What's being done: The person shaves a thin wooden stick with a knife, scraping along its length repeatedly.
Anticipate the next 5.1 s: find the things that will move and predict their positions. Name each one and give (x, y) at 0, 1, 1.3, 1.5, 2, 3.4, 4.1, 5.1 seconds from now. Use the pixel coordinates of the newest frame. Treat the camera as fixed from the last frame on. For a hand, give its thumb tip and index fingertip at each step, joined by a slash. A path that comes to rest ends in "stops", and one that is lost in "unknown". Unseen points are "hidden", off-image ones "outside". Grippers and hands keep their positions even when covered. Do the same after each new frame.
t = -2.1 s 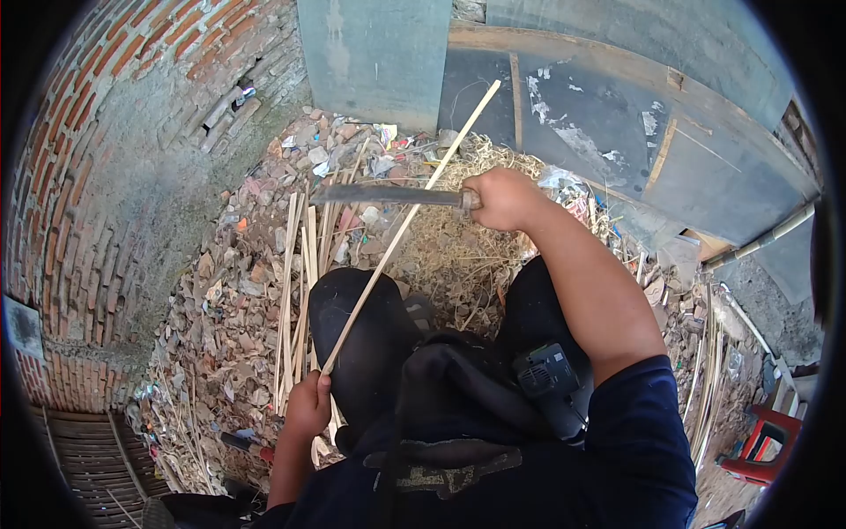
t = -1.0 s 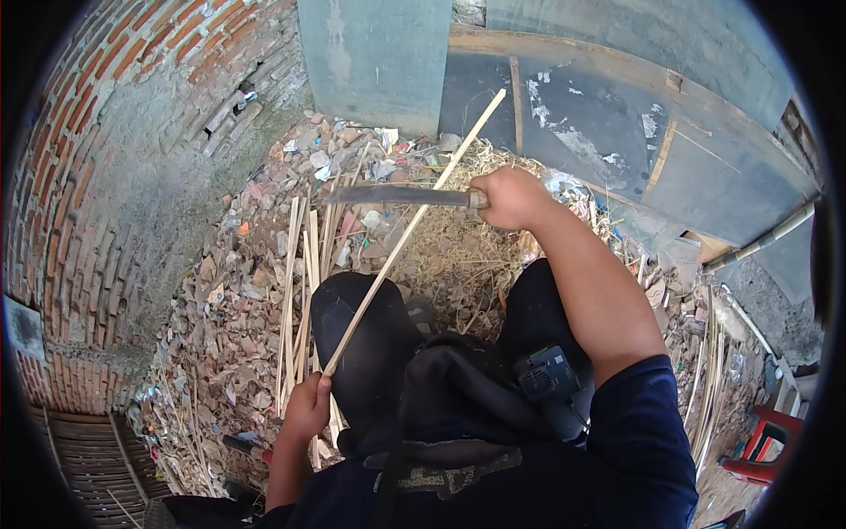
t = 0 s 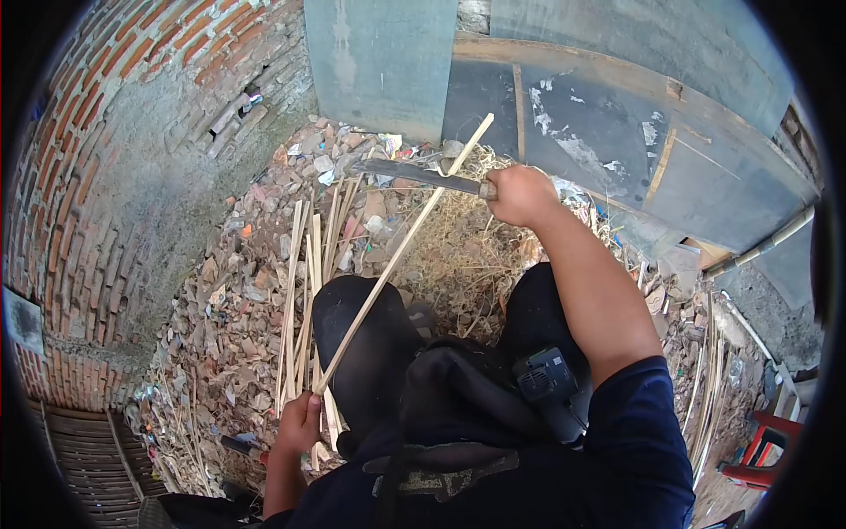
long knife with wooden handle: (434, 179) (422, 201) (438, 178) (416, 221) (417, 217) (401, 228) (406, 244) (419, 202)
thin pale wooden stick: (399, 253) (400, 260) (406, 258) (406, 255) (388, 254) (398, 241) (419, 245) (412, 241)
left hand: (315, 394)/(316, 413) (313, 400)/(311, 415) (313, 398)/(310, 414) (311, 397)/(309, 414) (305, 400)/(306, 416) (333, 392)/(335, 409) (335, 388)/(330, 404) (338, 389)/(334, 402)
right hand: (499, 203)/(495, 192) (492, 213)/(487, 204) (500, 204)/(499, 192) (491, 221)/(487, 209) (492, 223)/(482, 211) (471, 238)/(466, 227) (477, 239)/(472, 229) (490, 224)/(483, 214)

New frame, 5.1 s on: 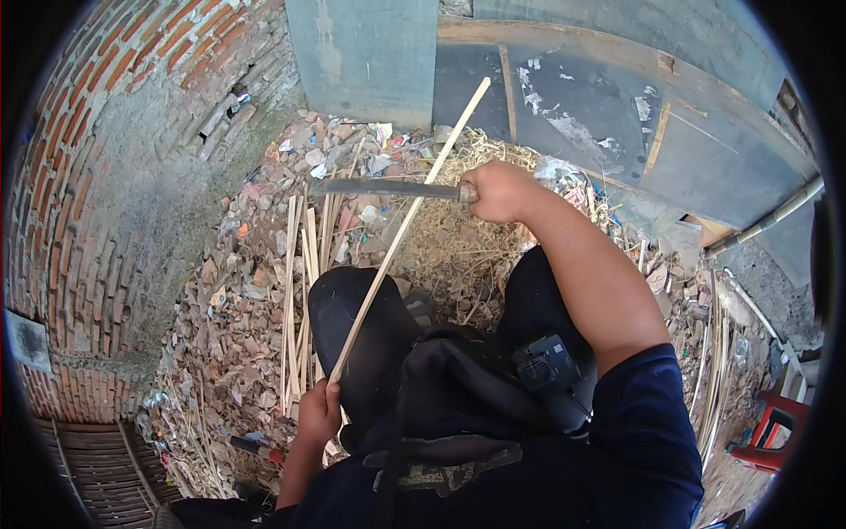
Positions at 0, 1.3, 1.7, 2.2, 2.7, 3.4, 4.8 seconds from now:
long knife with wooden handle: (406, 189) (396, 225) (402, 205) (416, 172) (440, 139) (435, 156) (461, 133)
thin pale wooden stick: (403, 229) (387, 240) (387, 237) (391, 238) (396, 242) (402, 240) (384, 260)
left hand: (336, 383)/(333, 397) (318, 399)/(323, 417) (321, 397)/(328, 413) (322, 394)/(324, 411) (317, 394)/(318, 408) (317, 391)/(315, 408) (304, 407)/(304, 418)
right hand: (480, 207)/(473, 197) (475, 222)/(467, 216) (481, 211)/(472, 202) (491, 194)/(482, 186) (503, 175)/(496, 163) (505, 185)/(500, 173) (514, 169)/(511, 159)

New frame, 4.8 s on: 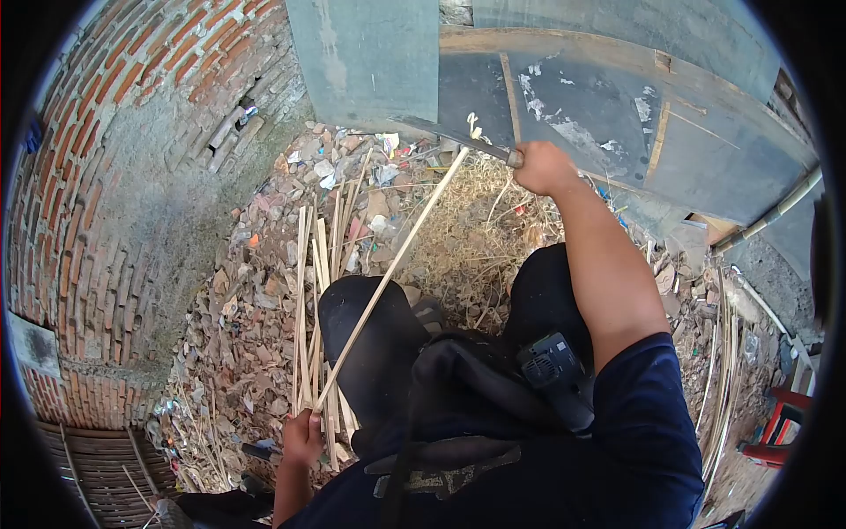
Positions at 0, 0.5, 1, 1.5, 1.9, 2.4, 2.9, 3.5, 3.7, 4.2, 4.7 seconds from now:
long knife with wooden handle: (465, 142) (432, 186) (439, 169) (467, 153) (504, 129) (426, 186) (421, 201) (405, 216) (399, 209) (405, 210) (424, 203)
thin pale wooden stick: (394, 267) (394, 268) (400, 264) (410, 254) (381, 261) (421, 233) (419, 232) (416, 230) (401, 230) (415, 231) (427, 241)
left hand: (316, 412)/(316, 423) (315, 413)/(315, 425) (317, 408)/(316, 418) (315, 377)/(308, 390) (304, 399)/(303, 414) (344, 383)/(346, 398) (349, 380)/(346, 394) (349, 384)/(344, 397) stops
right hand: (518, 175)/(515, 166) (504, 192)/(493, 180) (513, 188)/(505, 177) (519, 182)/(518, 172) (539, 171)/(543, 162) (493, 204)/(489, 191) (492, 216)/(481, 202) (479, 225)/(474, 219) (471, 223)/(464, 215) (480, 228)/(475, 217) (497, 214)/(490, 205)

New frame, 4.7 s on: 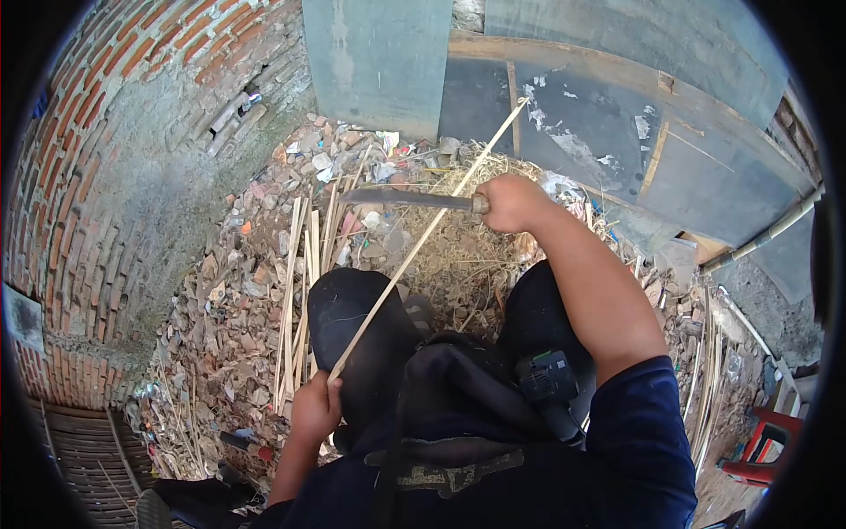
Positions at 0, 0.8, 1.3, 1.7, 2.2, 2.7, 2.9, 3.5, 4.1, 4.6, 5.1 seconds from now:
long knife with wooden handle: (423, 200) (497, 131) (460, 144) (467, 131) (435, 179) (527, 108) (467, 125) (413, 179) (406, 202) (412, 199) (414, 205)
thin pale wooden stick: (423, 238) (388, 267) (402, 240) (391, 255) (386, 252) (391, 239) (390, 222) (390, 224) (403, 227) stops
left hand: (338, 379)/(329, 388) (300, 404)/(293, 410) (313, 393)/(302, 404) (305, 400)/(302, 408) (306, 397)/(304, 408) (312, 392)/(311, 405) (323, 380)/(323, 396) (328, 367)/(330, 382) (336, 369)/(328, 378) stops
right hand: (494, 216)/(487, 207) (535, 175)/(531, 162) (513, 183)/(510, 164) (517, 175)/(517, 155) (511, 193)/(506, 183) (536, 163)/(543, 159) (505, 174)/(507, 162) (473, 212)/(467, 202) (474, 223)/(468, 214) (480, 217)/(476, 209) (480, 220)/(476, 211)

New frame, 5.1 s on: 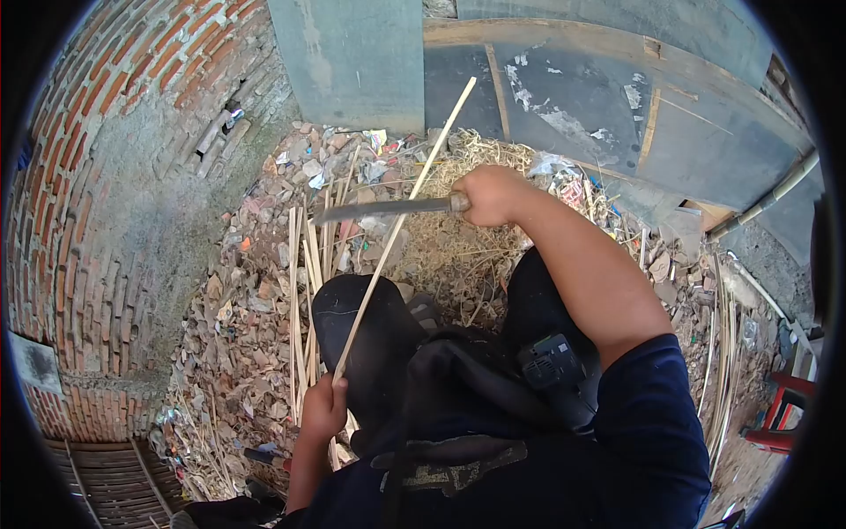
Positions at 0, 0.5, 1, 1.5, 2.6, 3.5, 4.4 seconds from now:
long knife with wooden handle: (402, 206) (417, 170) (432, 148) (416, 165) (401, 182) (420, 159) (412, 148)
right hand: (473, 214)/(468, 204) (481, 201)/(479, 193) (483, 187)/(481, 178) (472, 191)/(470, 184) (466, 206)/(464, 198) (477, 190)/(471, 181) (471, 185)/(468, 179)

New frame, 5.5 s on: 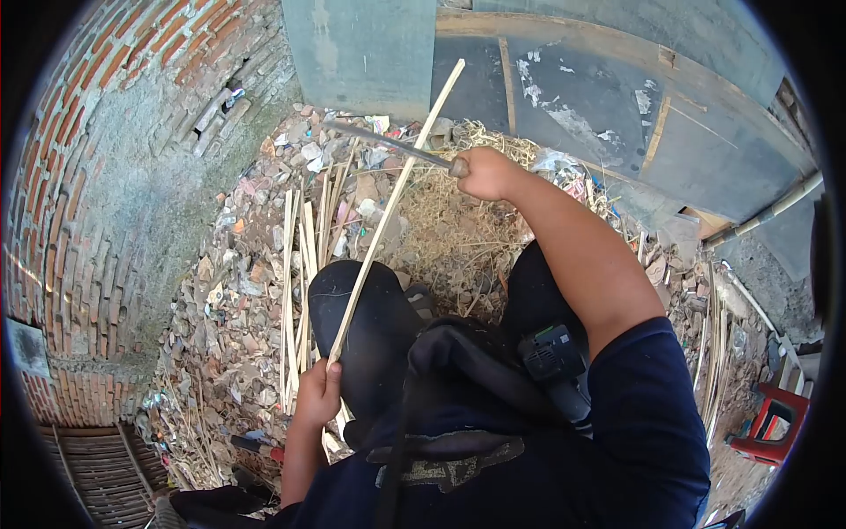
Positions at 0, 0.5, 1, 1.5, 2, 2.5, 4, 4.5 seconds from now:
long knife with wooden handle: (407, 149) (398, 163) (396, 193) (415, 183) (416, 173) (445, 146) (452, 124) (439, 142)
thin pale wooden stick: (389, 209) (389, 209) (400, 205) (399, 242) (399, 242) (403, 237) stops
left hand: (339, 365)/(334, 379) (340, 366)/(336, 382) (341, 363)/(335, 379) (335, 401)/(334, 418) (338, 396)/(333, 410) (339, 392)/(335, 407) (328, 393)/(328, 406) (330, 392)/(334, 406)
right hand: (466, 185)/(459, 174) (466, 194)/(459, 185) (474, 200)/(466, 188) (494, 196)/(483, 184) (490, 194)/(482, 188) (508, 175)/(503, 167) (509, 167)/(507, 161) (506, 173)/(501, 166)

